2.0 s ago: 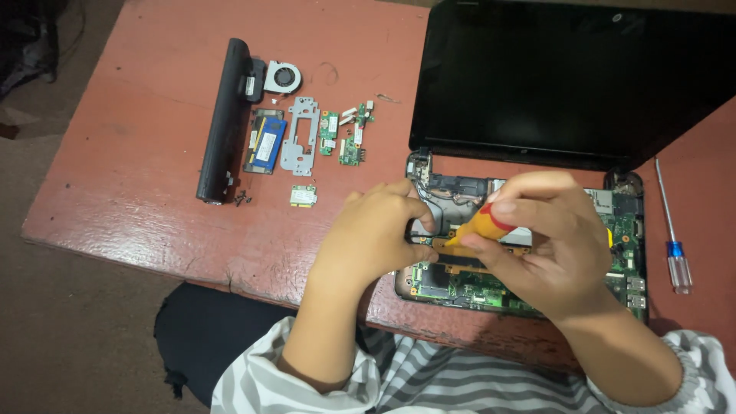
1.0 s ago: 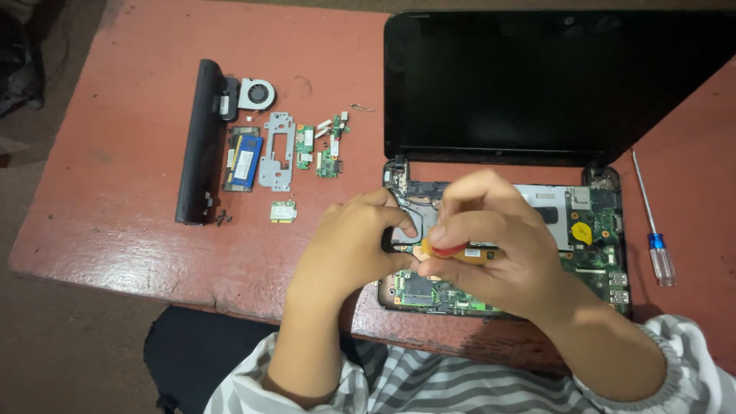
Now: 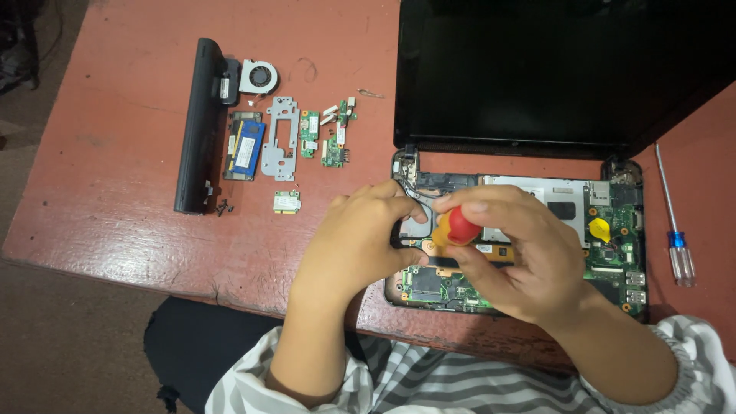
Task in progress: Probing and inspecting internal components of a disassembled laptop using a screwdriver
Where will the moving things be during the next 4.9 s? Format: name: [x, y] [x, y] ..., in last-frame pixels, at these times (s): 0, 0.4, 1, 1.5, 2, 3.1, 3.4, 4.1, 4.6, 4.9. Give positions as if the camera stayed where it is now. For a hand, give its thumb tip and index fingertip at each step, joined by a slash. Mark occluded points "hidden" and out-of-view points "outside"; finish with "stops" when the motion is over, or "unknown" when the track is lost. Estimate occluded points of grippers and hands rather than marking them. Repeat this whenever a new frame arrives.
yellow screwdriver with red cap: [454, 229] [455, 229] [456, 229] [462, 234] [467, 234] [465, 236] [494, 234] [640, 206] [650, 213] [642, 213]
left hand: [422, 263]/[422, 224] [421, 264]/[421, 223] [422, 265]/[421, 224] [422, 265]/[421, 224] [421, 266]/[420, 226] [422, 266]/[419, 227] [424, 254]/[423, 230] [404, 253]/[421, 260] [418, 255]/[422, 245] [422, 251]/[429, 246]
right hand: [455, 245]/[468, 211] [457, 244]/[472, 207] [454, 247]/[478, 213] [480, 242]/[474, 221] [465, 248]/[485, 224] [460, 249]/[484, 229] [491, 247]/[514, 230] [644, 212]/[720, 185] [642, 222]/[732, 191] [633, 222]/[717, 191]

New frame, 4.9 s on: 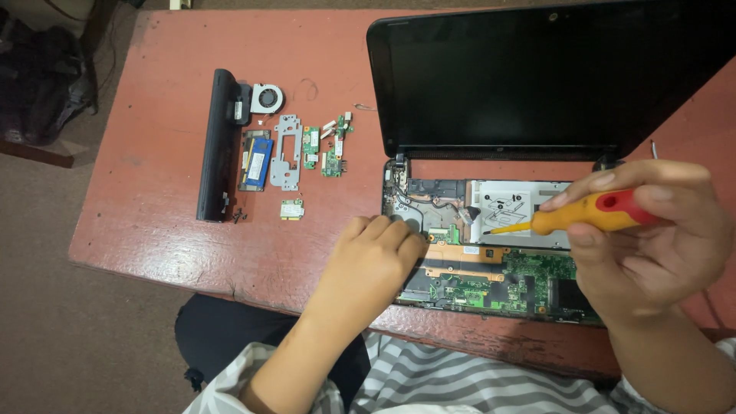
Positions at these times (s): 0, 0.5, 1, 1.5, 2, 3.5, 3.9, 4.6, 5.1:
yellow screwdriver with red cap: [587, 214] [585, 217] [579, 219] [574, 215] [573, 215] [564, 219] [558, 219] [549, 216] [442, 204]
right hand: [583, 223]/[646, 193] [577, 229]/[638, 201] [574, 228]/[631, 203] [570, 224]/[626, 195] [569, 224]/[619, 198] [556, 226]/[602, 203] [552, 227]/[594, 204] [545, 226]/[589, 201] [448, 211]/[461, 165]

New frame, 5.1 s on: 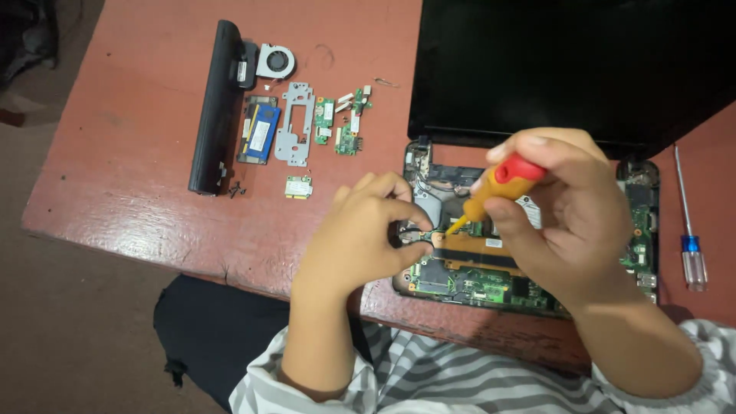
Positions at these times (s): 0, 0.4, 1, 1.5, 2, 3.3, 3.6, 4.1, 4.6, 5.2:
yellow screwdriver with red cap: [495, 190] [482, 194] [483, 210] [488, 218] [481, 228] [475, 231] [472, 223] [478, 239] [475, 229] [480, 232]
right hand: [499, 198]/[524, 147] [485, 200]/[511, 159] [467, 228]/[509, 178] [486, 243]/[508, 214] [491, 260]/[508, 220] [466, 259]/[498, 232] [495, 231]/[496, 207] [467, 260]/[503, 246] [491, 245]/[504, 208] [474, 243]/[489, 239]

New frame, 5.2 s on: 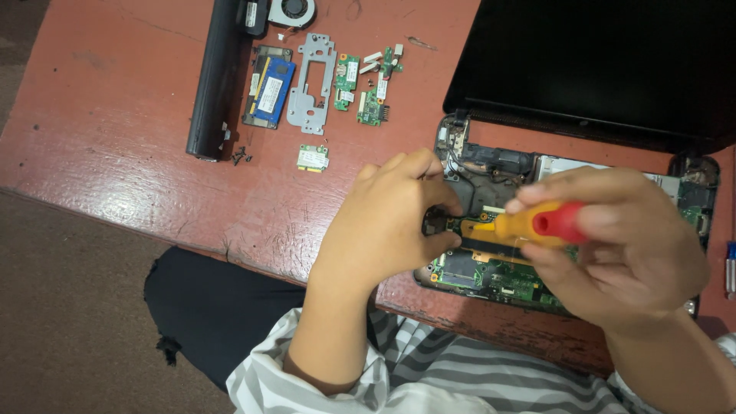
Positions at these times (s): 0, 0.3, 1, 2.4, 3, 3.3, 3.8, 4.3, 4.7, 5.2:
yellow screwdriver with red cap: [532, 224] [548, 222] [529, 221] [636, 200] [571, 205] [557, 202] [564, 200] [566, 200] [566, 197] [559, 215]
left hand: [453, 245]/[458, 211] [453, 244]/[458, 212] [454, 242]/[457, 212] [466, 221]/[463, 222] [460, 229]/[461, 225] [457, 239]/[455, 220] stops
right hand: [523, 237]/[543, 233] [532, 254]/[592, 236] [522, 235]/[577, 193] [633, 226]/outside [571, 227]/[651, 177] [560, 227]/[628, 177] [563, 218]/[646, 178] [561, 214]/[648, 174] [560, 214]/[648, 175] [544, 248]/[617, 208]

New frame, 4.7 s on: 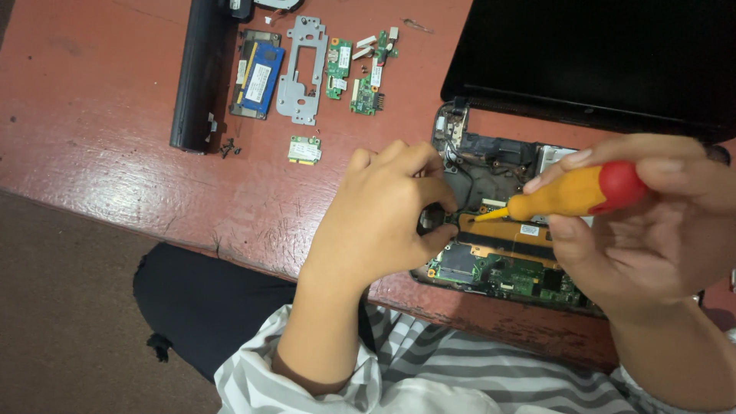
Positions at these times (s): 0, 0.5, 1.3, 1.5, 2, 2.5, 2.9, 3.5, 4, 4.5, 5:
yellow screwdriver with red cap: [568, 193] [560, 213] [564, 206] [568, 205] [603, 193] [592, 194] [575, 198] [607, 208] [597, 203] [593, 189] [597, 200]
left hand: [451, 234]/[449, 210] [450, 233]/[450, 211] [450, 233]/[452, 211] [450, 233]/[452, 211] [465, 231]/[453, 217] [454, 232]/[456, 223] [453, 232]/[454, 222] [455, 232]/[454, 219] [457, 233]/[456, 222] [463, 236]/[458, 215] [468, 244]/[457, 209]
right hand: [561, 210]/[658, 171] [544, 247]/[623, 206] [579, 225]/[620, 184] [582, 224]/[635, 188] [607, 207]/[670, 157] [596, 213]/[656, 164] [547, 219]/[633, 160] [614, 237]/[653, 190] [643, 215]/[651, 195] [626, 199]/[670, 151] [596, 210]/[656, 189]

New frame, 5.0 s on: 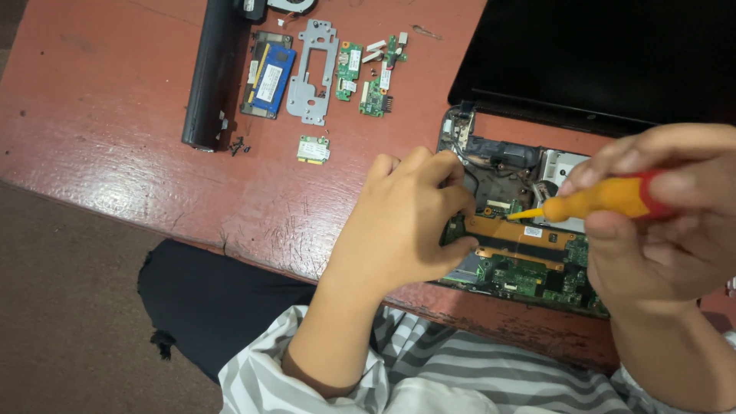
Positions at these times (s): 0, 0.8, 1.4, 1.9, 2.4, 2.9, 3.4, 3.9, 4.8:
yellow screwdriver with red cap: [600, 199] [592, 188] [598, 205] [600, 201] [604, 197] [609, 212] [628, 221] [634, 219] [679, 206]
left hand: [473, 244]/[462, 209] [477, 252]/[460, 213] [475, 249]/[461, 213] [474, 249]/[462, 208] [474, 250]/[462, 216] [474, 248]/[462, 212] [498, 232]/[491, 224] [325, 130]/[315, 135] [315, 112]/[309, 118]
right hand: [599, 209]/[657, 188] [621, 204]/[663, 147] [586, 215]/[652, 190] [589, 213]/[628, 177] [683, 189]/[662, 188] [592, 222]/[667, 217] [631, 241]/[656, 191] [622, 236]/[668, 203] [675, 227]/[710, 171]

